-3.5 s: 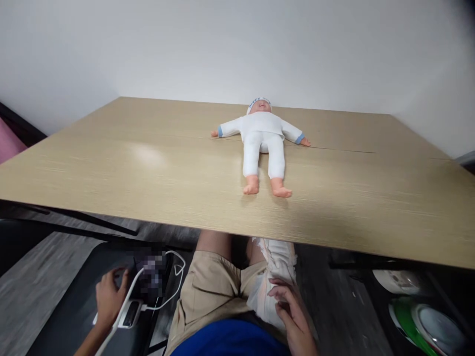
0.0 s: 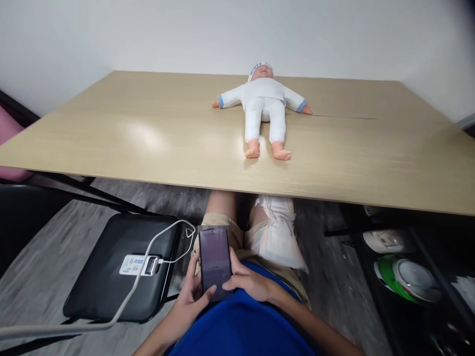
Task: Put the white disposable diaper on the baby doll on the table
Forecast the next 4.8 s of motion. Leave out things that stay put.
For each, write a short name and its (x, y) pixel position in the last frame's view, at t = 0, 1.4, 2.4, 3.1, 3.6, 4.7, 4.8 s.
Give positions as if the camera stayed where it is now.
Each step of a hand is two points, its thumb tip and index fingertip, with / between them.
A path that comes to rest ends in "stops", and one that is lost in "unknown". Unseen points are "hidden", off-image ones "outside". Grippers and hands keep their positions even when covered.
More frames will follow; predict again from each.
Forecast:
left hand: (211, 285)/(197, 248) (204, 277)/(201, 245) (206, 276)/(202, 247) (210, 282)/(202, 249) (208, 277)/(203, 248) stops
right hand: (224, 285)/(211, 247) (227, 288)/(211, 250) (231, 299)/(214, 242) (230, 297)/(213, 247) stops

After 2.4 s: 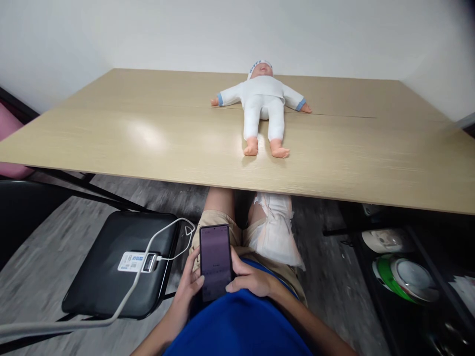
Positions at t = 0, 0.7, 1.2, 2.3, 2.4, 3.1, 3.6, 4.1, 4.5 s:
right hand: (227, 294)/(211, 239) (225, 293)/(210, 243) (226, 293)/(211, 243) (221, 294)/(213, 240) (222, 293)/(212, 241) (218, 283)/(213, 240) (221, 294)/(213, 242) (224, 288)/(212, 246) (225, 290)/(213, 243)

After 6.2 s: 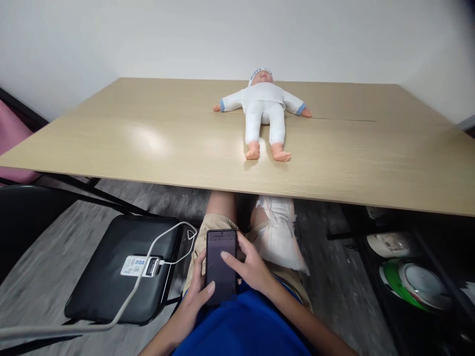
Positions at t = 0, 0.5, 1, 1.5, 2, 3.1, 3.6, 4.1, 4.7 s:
black smartphone: (221, 267) (221, 266) (220, 266) (221, 266) (221, 266) (190, 272) (158, 252) (164, 243) (171, 232)
left hand: (208, 278)/(206, 249) (208, 274)/(206, 246) (214, 283)/(200, 246) (210, 270)/(203, 245) (207, 271)/(204, 247) (172, 266)/(184, 250) (152, 250)/(155, 242) unknown
right hand: (222, 251)/(220, 241) (218, 267)/(216, 243) (221, 266)/(217, 248) (223, 247)/(221, 239) (215, 240)/(221, 234) (231, 235)/(227, 240) (238, 234)/(233, 240) (264, 229)/(261, 235) (281, 223)/(279, 221)

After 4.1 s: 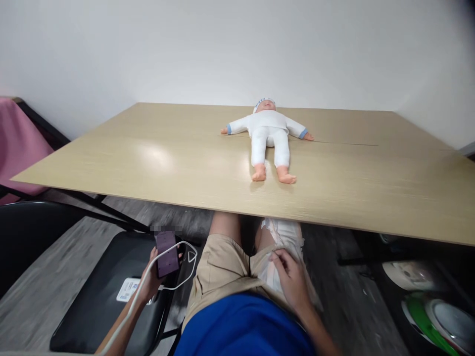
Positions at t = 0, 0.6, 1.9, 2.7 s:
black smartphone: (168, 265) (175, 253) (180, 255) (180, 257)
right hand: (273, 254)/(270, 261) (290, 248)/(289, 246) (288, 258)/(285, 256) (285, 258)/(282, 257)

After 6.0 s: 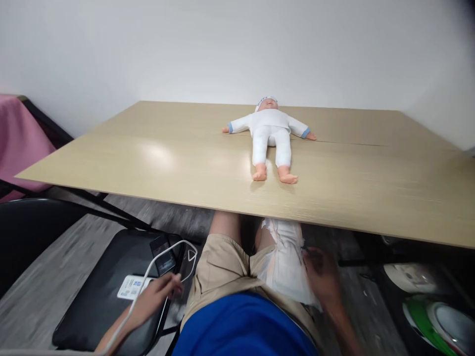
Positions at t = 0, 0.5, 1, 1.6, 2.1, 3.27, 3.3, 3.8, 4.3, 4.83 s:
white disposable diaper: (286, 261) (287, 265) (289, 251) (271, 212) (269, 208) hidden hidden hidden (266, 153) (266, 153)
baby doll in white outfit: (270, 130) (270, 130) (270, 130) (270, 130) (270, 130) (264, 115) (263, 115) (263, 112) (266, 120) (267, 127)
left hand: (180, 269)/(179, 286) (294, 246)/(284, 250) (288, 262)/(280, 246) (264, 226)/(257, 232) (251, 167)/(268, 151) (292, 96)/(295, 86) (292, 95)/(294, 84) (288, 101)/(289, 93) (276, 140)/(284, 123) (239, 162)/(258, 155)
right hand: (305, 252)/(309, 250) (293, 250)/(289, 251) (300, 268)/(293, 253) (276, 212)/(280, 189) (261, 205)/(258, 182) unknown

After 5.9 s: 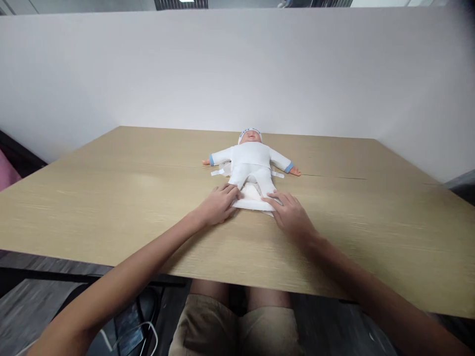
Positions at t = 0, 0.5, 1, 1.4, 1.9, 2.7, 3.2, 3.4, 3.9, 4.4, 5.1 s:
white disposable diaper: (251, 196) (251, 164) (250, 187) (252, 195) (252, 198) (250, 197) stops
baby doll in white outfit: (251, 164) (251, 163) (250, 183) (250, 190) stops
left hand: (236, 206)/(239, 202) (243, 146)/(240, 150) (244, 171)/(239, 175) (237, 167)/(235, 163) (274, 193)/(270, 178) (268, 191)/(266, 171) (217, 193)/(211, 190) (215, 199)/(206, 201) (217, 187)/(211, 192) (225, 178)/(216, 184) (238, 177)/(233, 176)
right hand: (273, 209)/(262, 201) (262, 149)/(262, 157) (265, 172)/(260, 180) (285, 189)/(287, 193) (285, 200)/(294, 207) (265, 193)/(260, 183) (247, 182)/(246, 180) (237, 182)/(245, 179) (237, 182)/(240, 180) unknown

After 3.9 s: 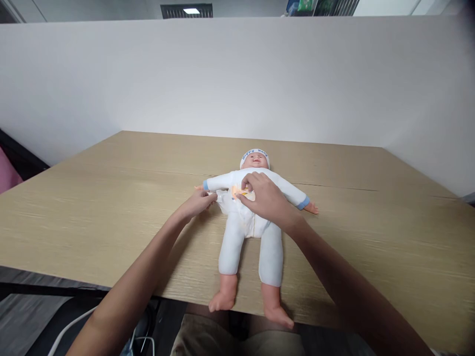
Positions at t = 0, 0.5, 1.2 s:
left hand: (219, 198)/(212, 204) (228, 190)/(218, 197) (241, 190)/(236, 188)

